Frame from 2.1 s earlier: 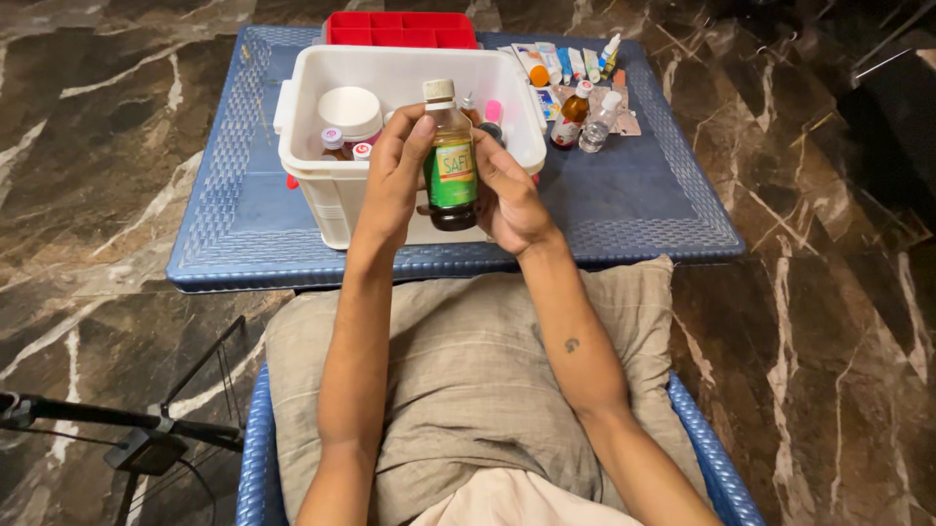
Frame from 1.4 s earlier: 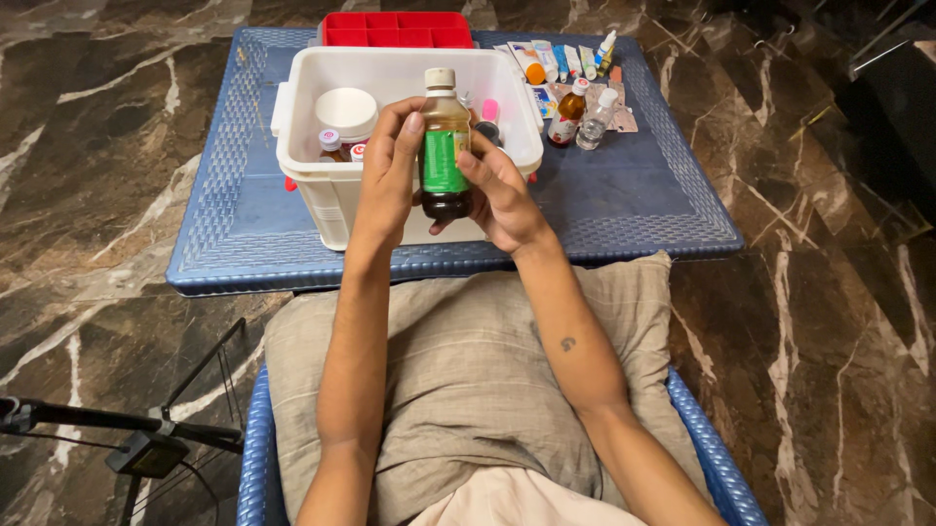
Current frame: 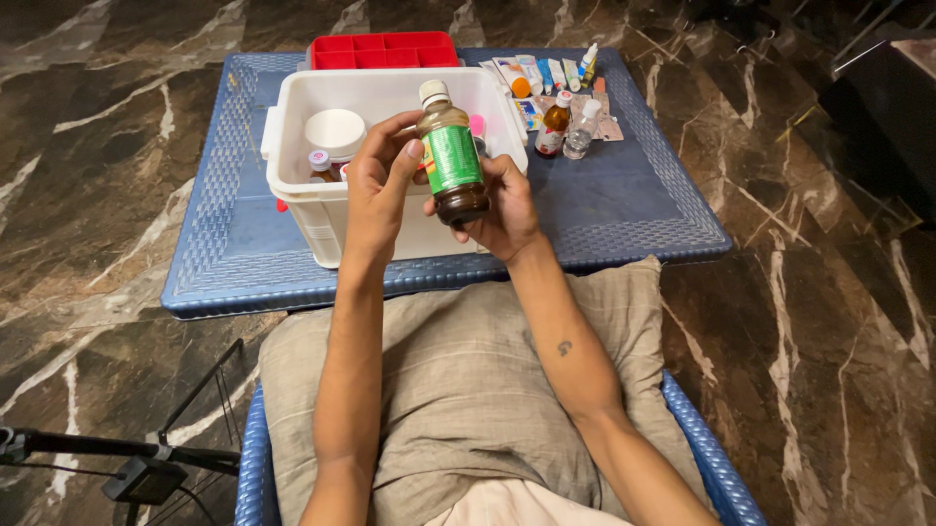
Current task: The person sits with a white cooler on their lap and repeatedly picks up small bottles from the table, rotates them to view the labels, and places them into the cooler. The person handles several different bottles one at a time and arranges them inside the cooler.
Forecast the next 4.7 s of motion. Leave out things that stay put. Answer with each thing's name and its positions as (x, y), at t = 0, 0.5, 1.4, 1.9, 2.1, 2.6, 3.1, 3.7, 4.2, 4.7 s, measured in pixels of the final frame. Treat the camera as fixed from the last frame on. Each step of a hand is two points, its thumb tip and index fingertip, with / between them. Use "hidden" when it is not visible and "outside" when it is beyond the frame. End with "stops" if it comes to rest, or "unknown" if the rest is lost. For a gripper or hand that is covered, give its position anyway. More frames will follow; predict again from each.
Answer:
green-labelled syrup bottle: (450, 158) (450, 156) (444, 149) (446, 147) (443, 150) (427, 146) (401, 142) (410, 144) (427, 145) (437, 146)
left hand: (416, 144)/(420, 114) (415, 142)/(420, 112) (407, 140)/(417, 116) (412, 141)/(413, 118) (425, 146)/(416, 120) (395, 132)/(399, 111) (374, 132)/(405, 112) (378, 132)/(394, 106) (394, 135)/(395, 109) (424, 156)/(405, 108)
right hand: (488, 154)/(433, 157) (488, 156)/(436, 147) (481, 157)/(455, 128) (455, 164)/(477, 124) (441, 172)/(471, 131) (460, 160)/(463, 133) (477, 149)/(470, 133) (471, 156)/(463, 143) (463, 161)/(461, 143) (443, 191)/(466, 134)

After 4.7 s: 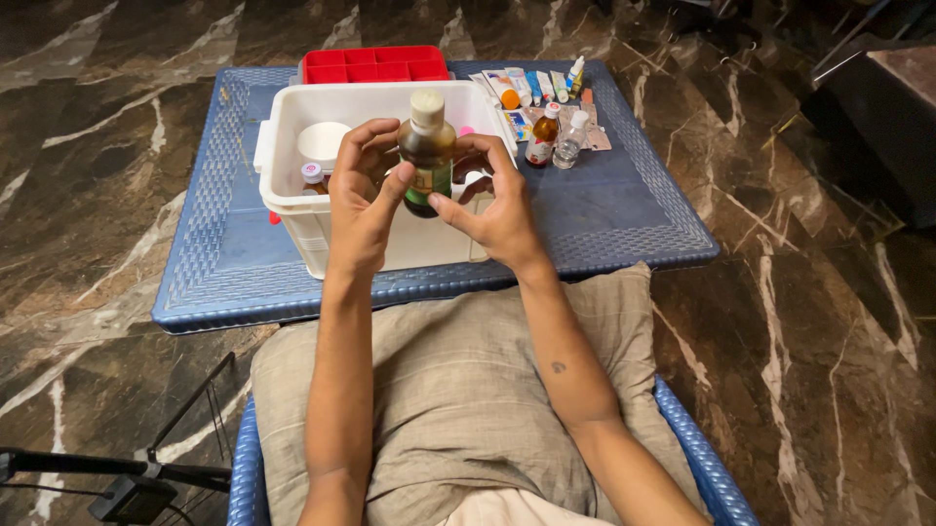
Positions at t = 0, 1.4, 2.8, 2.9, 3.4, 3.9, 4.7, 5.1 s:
green-labelled syrup bottle: (426, 158) (418, 185) (431, 63) (430, 61) (423, 56) (398, 106) (394, 132) (397, 143)
left hand: (413, 167)/(394, 122) (435, 203)/(401, 131) (429, 54)/(420, 14) (432, 56)/(422, 11) (407, 119)/(399, 93) (386, 216)/(403, 178) (379, 224)/(403, 185) (385, 221)/(400, 194)
right hand: (433, 201)/(453, 145) (420, 225)/(423, 155) (438, 55)/(426, 12) (439, 49)/(427, 24) (427, 34)/(421, 21) (405, 113)/(391, 90) (409, 140)/(389, 119) (409, 156)/(389, 136)

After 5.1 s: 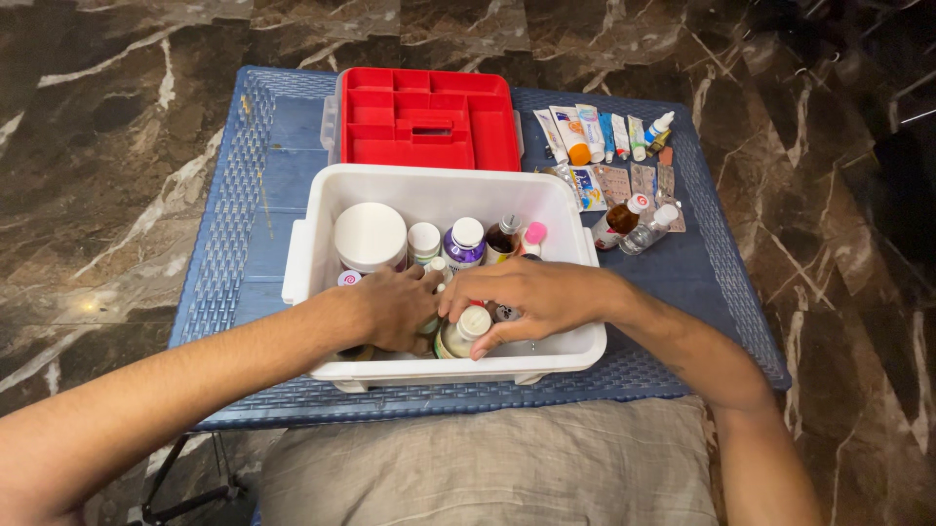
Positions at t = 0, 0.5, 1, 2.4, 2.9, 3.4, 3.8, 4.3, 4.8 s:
green-labelled syrup bottle: (462, 335) (451, 339) (448, 337) (466, 322) (456, 341) (458, 345) (452, 349) stops
left hand: (423, 356)/(442, 310) (423, 352)/(440, 303) (415, 351)/(457, 299) (419, 347)/(439, 296) (413, 337)/(443, 308) (410, 354)/(443, 303) (409, 350)/(458, 308) (408, 352)/(427, 317) (478, 274)/(468, 252)
right hand: (477, 360)/(452, 318) (461, 369)/(435, 330) (445, 363)/(434, 320) (485, 309)/(462, 296) (463, 361)/(450, 334) (474, 353)/(448, 341) (458, 342)/(431, 349) (444, 355)/(437, 342) (510, 284)/(507, 265)

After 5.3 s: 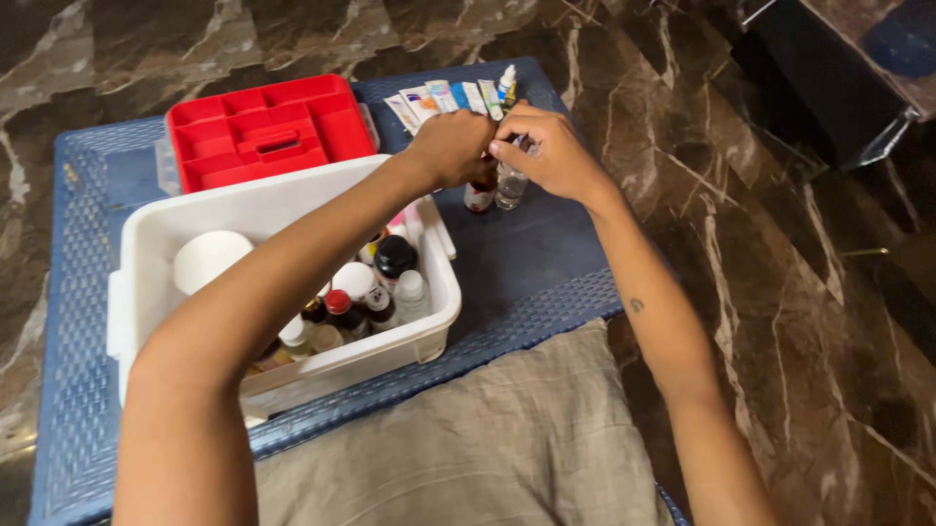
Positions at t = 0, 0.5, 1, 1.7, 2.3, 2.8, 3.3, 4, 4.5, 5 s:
clear plastic bottle with white cap: (510, 186) (517, 187) (512, 179) (524, 192) (396, 365) (325, 404) (332, 390) (319, 374) (317, 374) (307, 377)
left hand: (486, 170)/(482, 154) (502, 185)/(516, 147) (502, 186)/(518, 148) (513, 237)/(524, 110) (400, 473)/(361, 337) (344, 491)/(279, 381) (357, 470)/(277, 369) (340, 444)/(271, 364) (345, 447)/(258, 367) (339, 438)/(242, 374)
right hand: (494, 149)/(501, 146) (523, 169)/(529, 145) (519, 172)/(521, 145) (546, 149)/(531, 121) (420, 295)/(396, 259) (373, 428)/(338, 322) (374, 416)/(344, 321) (371, 396)/(351, 318) (375, 394)/(351, 321) (386, 396)/(363, 316)

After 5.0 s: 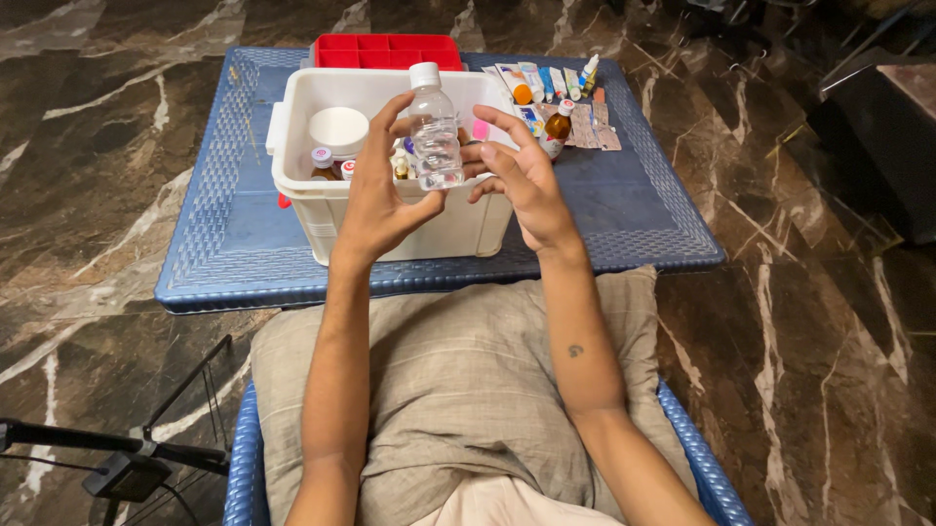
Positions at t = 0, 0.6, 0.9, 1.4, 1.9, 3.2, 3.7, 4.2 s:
clear plastic bottle with white cap: (434, 131) (444, 134) (440, 133) (444, 132) (464, 133) (469, 131) (463, 145) (458, 169)
left hand: (441, 191)/(407, 94) (452, 194)/(416, 96) (447, 194)/(411, 97) (448, 194)/(416, 101) (450, 186)/(438, 109) (446, 181)/(446, 157) (437, 192)/(445, 173) (440, 185)/(447, 174)
right hand: (487, 150)/(477, 111) (492, 144)/(472, 113) (509, 137)/(484, 112) (510, 139)/(489, 113) (460, 175)/(476, 118) (462, 148)/(476, 96) (462, 161)/(456, 113) (461, 171)/(448, 152)

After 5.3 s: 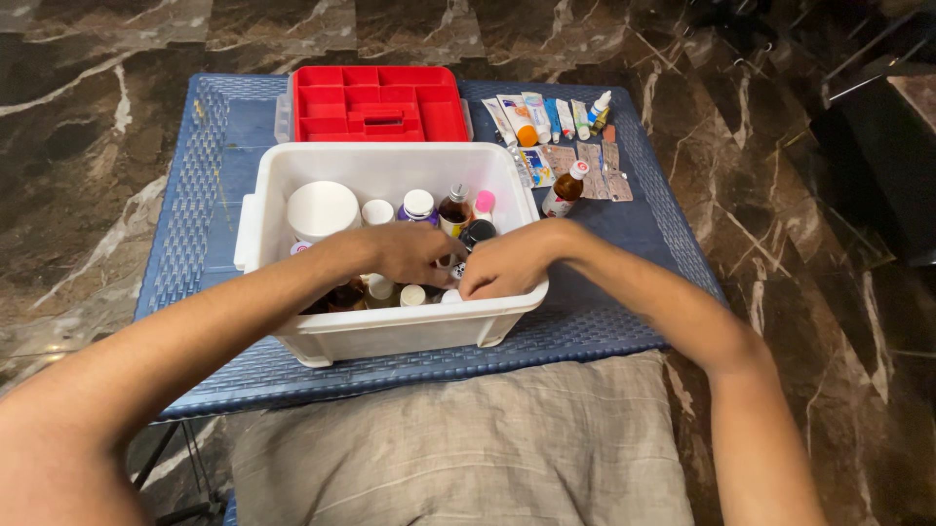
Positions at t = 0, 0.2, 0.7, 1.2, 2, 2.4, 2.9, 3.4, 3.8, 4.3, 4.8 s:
amber bottle with white and red label: (565, 191) (565, 191) (565, 191) (578, 203) (644, 190) (671, 198) (674, 210) (632, 213) (608, 246) (572, 330) (497, 356)
left hand: (451, 285)/(463, 259) (467, 231)/(471, 223) (596, 167)/(607, 162) (583, 204)/(584, 181) (665, 166)/(647, 160) (694, 149)/(675, 156) (691, 152)/(676, 162) (631, 162)/(627, 139) (589, 214)/(592, 169) (551, 380)/(554, 266) (492, 410)/(479, 314)
right hand: (474, 307)/(482, 305) (492, 242)/(482, 243) (628, 158)/(622, 143) (561, 209)/(578, 175) (635, 199)/(638, 176) (671, 200)/(663, 181) (670, 213)/(662, 189) (646, 213)/(621, 191) (625, 236)/(607, 206) (589, 297)/(559, 252) (519, 312)/(490, 274)

